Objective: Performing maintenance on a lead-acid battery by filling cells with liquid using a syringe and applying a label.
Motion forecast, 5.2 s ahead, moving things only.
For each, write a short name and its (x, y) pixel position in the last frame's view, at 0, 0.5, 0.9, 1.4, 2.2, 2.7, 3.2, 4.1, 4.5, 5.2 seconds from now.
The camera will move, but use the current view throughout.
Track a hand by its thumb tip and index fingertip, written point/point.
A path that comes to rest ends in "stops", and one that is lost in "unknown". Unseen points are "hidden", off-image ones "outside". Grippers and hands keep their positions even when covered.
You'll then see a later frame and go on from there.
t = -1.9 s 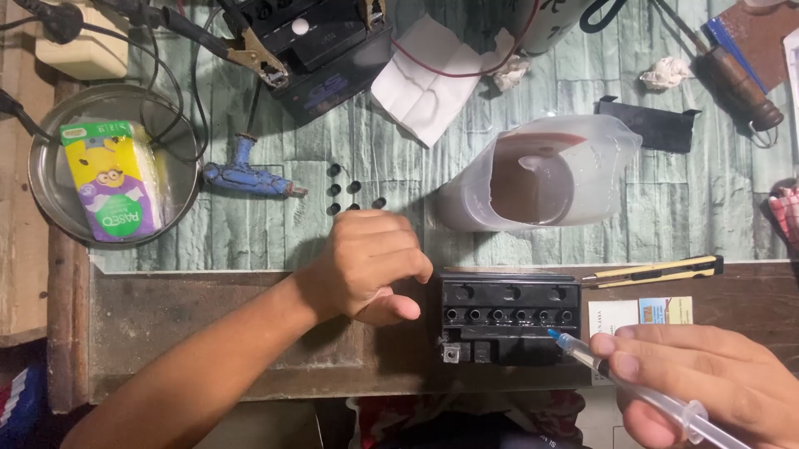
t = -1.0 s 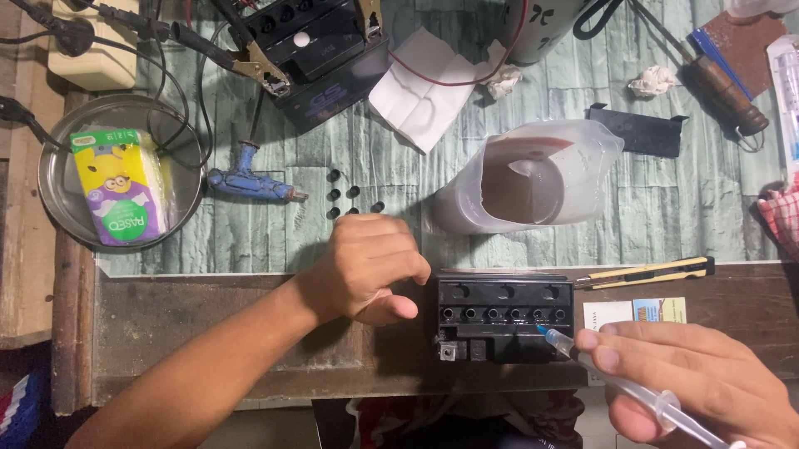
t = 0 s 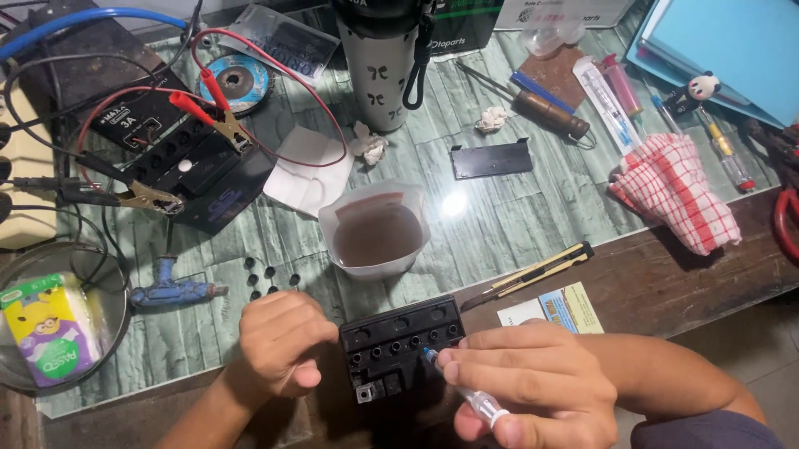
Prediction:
clear syringe with blue tip: (469, 392) (475, 391) (471, 386) (466, 392) (550, 314) (521, 392) (535, 390) (595, 313) (417, 180) (408, 201)
left hand: (311, 381)/(331, 343) (306, 391)/(326, 348) (302, 409)/(321, 354) (308, 422)/(321, 358) (313, 434)/(316, 368) (315, 428)/(322, 361) (311, 429)/(321, 359) outside/(310, 379) (381, 274)/(327, 169) (434, 226)/(373, 204)
right hand: (464, 418)/(500, 422) (469, 418)/(516, 418) (477, 405)/(503, 414) (469, 408)/(503, 416) (618, 297)/(539, 299) (536, 421)/(574, 405) (532, 408)/(530, 378) (575, 329)/(623, 294) (382, 203)/(396, 180) (389, 224)/(409, 195)

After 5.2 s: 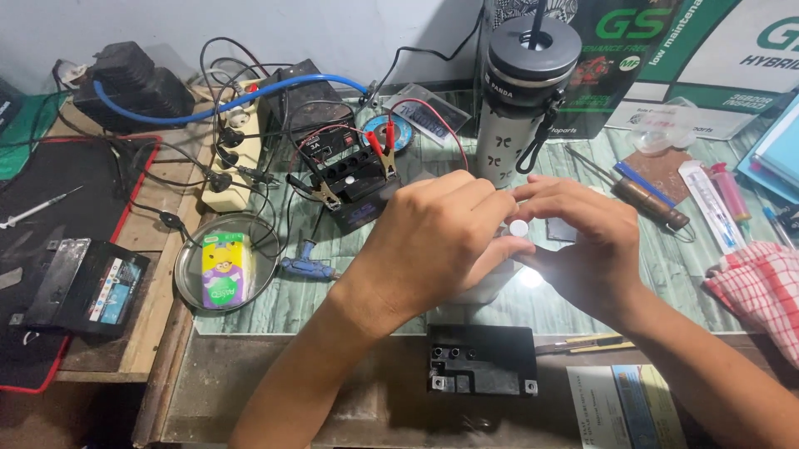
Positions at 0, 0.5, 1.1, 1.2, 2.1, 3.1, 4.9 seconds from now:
clear syringe with blue tip: (516, 228) (520, 222) hidden hidden hidden hidden (580, 256)
left hand: (530, 251)/(491, 223) (520, 216)/(504, 212) (492, 216)/(505, 208) (493, 210)/(502, 217) (485, 197)/(489, 207) (473, 189)/(477, 206) unknown
right hand: (496, 242)/(516, 226) (504, 224)/(516, 229) (499, 231)/(508, 242) (501, 233)/(511, 245) (490, 236)/(506, 245) (480, 250)/(488, 246) (573, 283)/(548, 240)

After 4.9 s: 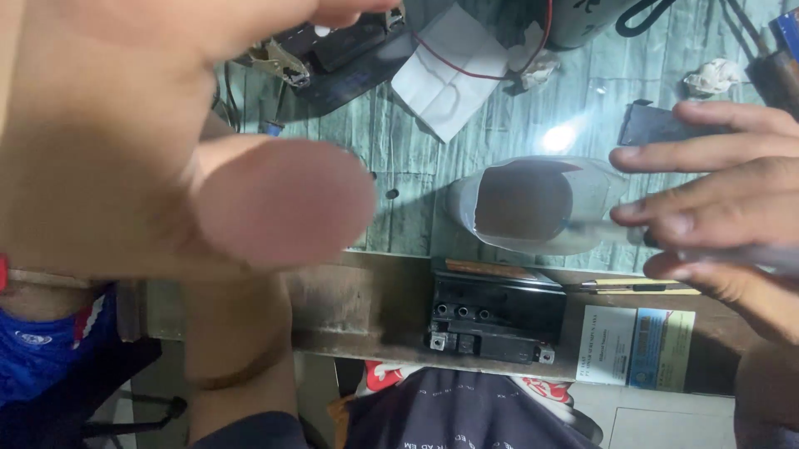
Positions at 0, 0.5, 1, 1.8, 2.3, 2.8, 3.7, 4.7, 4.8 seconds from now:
clear syringe with blue tip: (693, 247) (732, 265) (736, 280) (798, 331) outside outside (597, 436) outside outside
right hand: (658, 275)/(649, 211) (649, 280)/(635, 233) (647, 297)/(670, 259) (689, 335)/(733, 314) outside outside (564, 402)/(618, 436) (564, 425)/outside (560, 426)/outside

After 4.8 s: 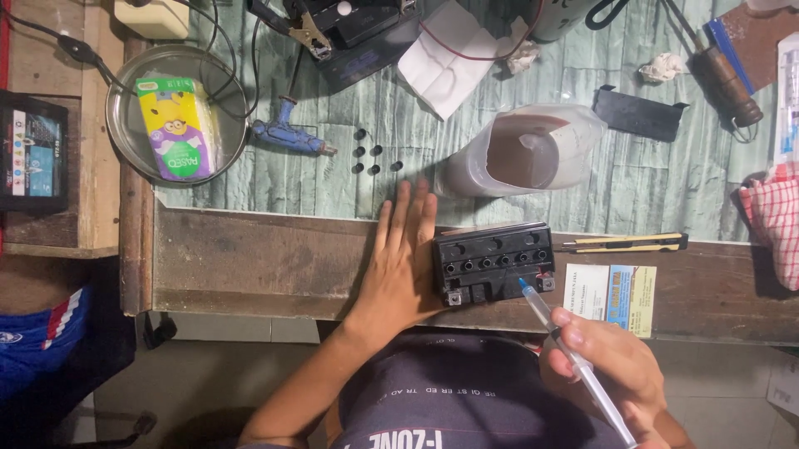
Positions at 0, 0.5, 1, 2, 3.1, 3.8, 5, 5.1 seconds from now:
clear syringe with blue tip: (579, 362) (579, 362) (576, 361) (542, 367) (535, 364) (534, 363) (510, 366) (509, 366)
left hand: (481, 300)/(428, 198) (475, 294)/(432, 196) (459, 294)/(436, 196) (421, 272)/(436, 196) (448, 272)/(436, 198) (424, 271)/(436, 198) (426, 297)/(437, 201) (429, 297)/(437, 201)
right hand: (554, 352)/(627, 404) (561, 346)/(589, 355) (579, 368)/(582, 350) (542, 383)/(553, 360) (523, 370)/(536, 350) (531, 384)/(539, 357) (511, 383)/(523, 360) (511, 386)/(525, 363)

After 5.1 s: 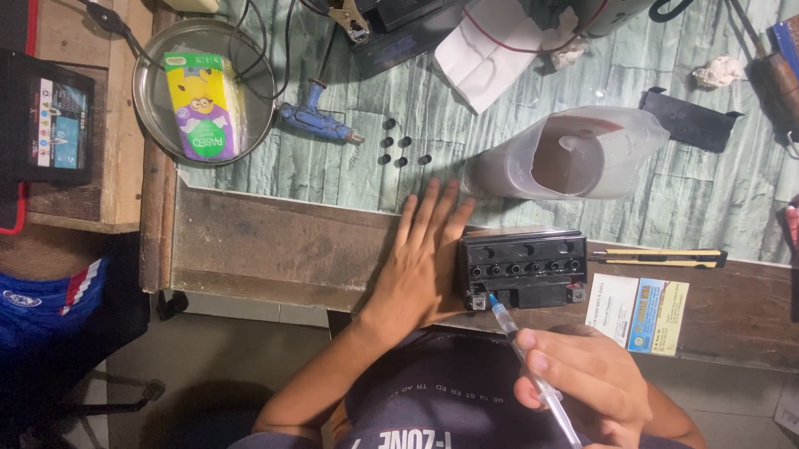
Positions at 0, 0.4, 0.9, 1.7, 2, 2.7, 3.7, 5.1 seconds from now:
clear syringe with blue tip: (537, 378) (535, 378) (549, 385) (651, 371) (651, 371) (645, 370) (638, 365) outside
left hand: (449, 295)/(469, 199) (451, 287)/(468, 199) (488, 303)/(467, 198) (446, 273)/(469, 196) (457, 275)/(470, 196) (465, 286)/(469, 196) (457, 280)/(468, 197) (505, 316)/(471, 202)
right hand: (536, 398)/(556, 377) (571, 427)/(543, 366) (547, 404)/(569, 387) (658, 370)/outside (653, 375)/outside (638, 371)/(715, 446) (642, 374)/(703, 435) outside

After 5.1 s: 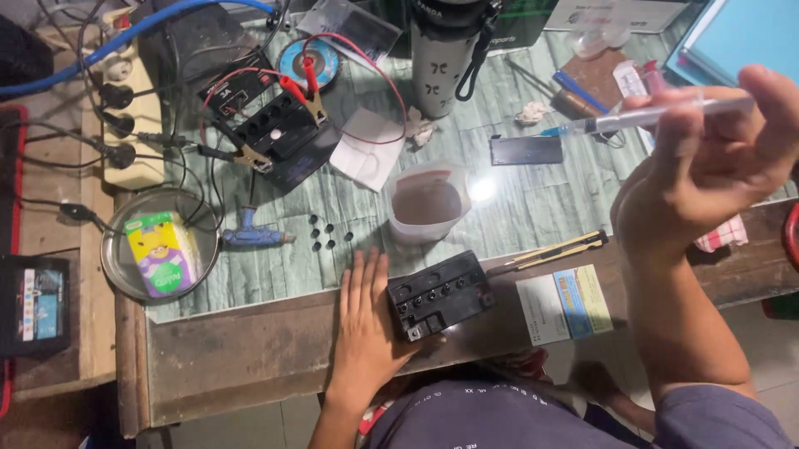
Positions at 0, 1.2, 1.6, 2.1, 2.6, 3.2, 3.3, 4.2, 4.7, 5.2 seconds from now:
clear syringe with blue tip: (649, 116) (515, 187) (497, 195) (550, 152) (515, 191) stops
crumpled white tissue ball: (531, 114) (531, 114) (531, 114) (531, 114) (504, 173) (458, 272) (459, 271) (465, 267) (469, 265) hidden
left hand: (444, 339)/(379, 254) (450, 341)/(384, 256) (444, 341)/(384, 258) (400, 364)/(326, 264) (356, 329)/(347, 276) (357, 345)/(371, 292) (353, 348)/(366, 295) (358, 349)/(380, 296) (365, 352)/(378, 295) (366, 355)/(374, 293)
right hand: (682, 105)/(741, 78) (527, 187)/(563, 176) (509, 208)/(547, 189) (561, 178)/(574, 172) (538, 116)/(522, 114) (479, 282)/(466, 274) (482, 286)/(464, 277) (492, 278)/(496, 294) (502, 276)/(469, 267) (467, 286)/(472, 298)

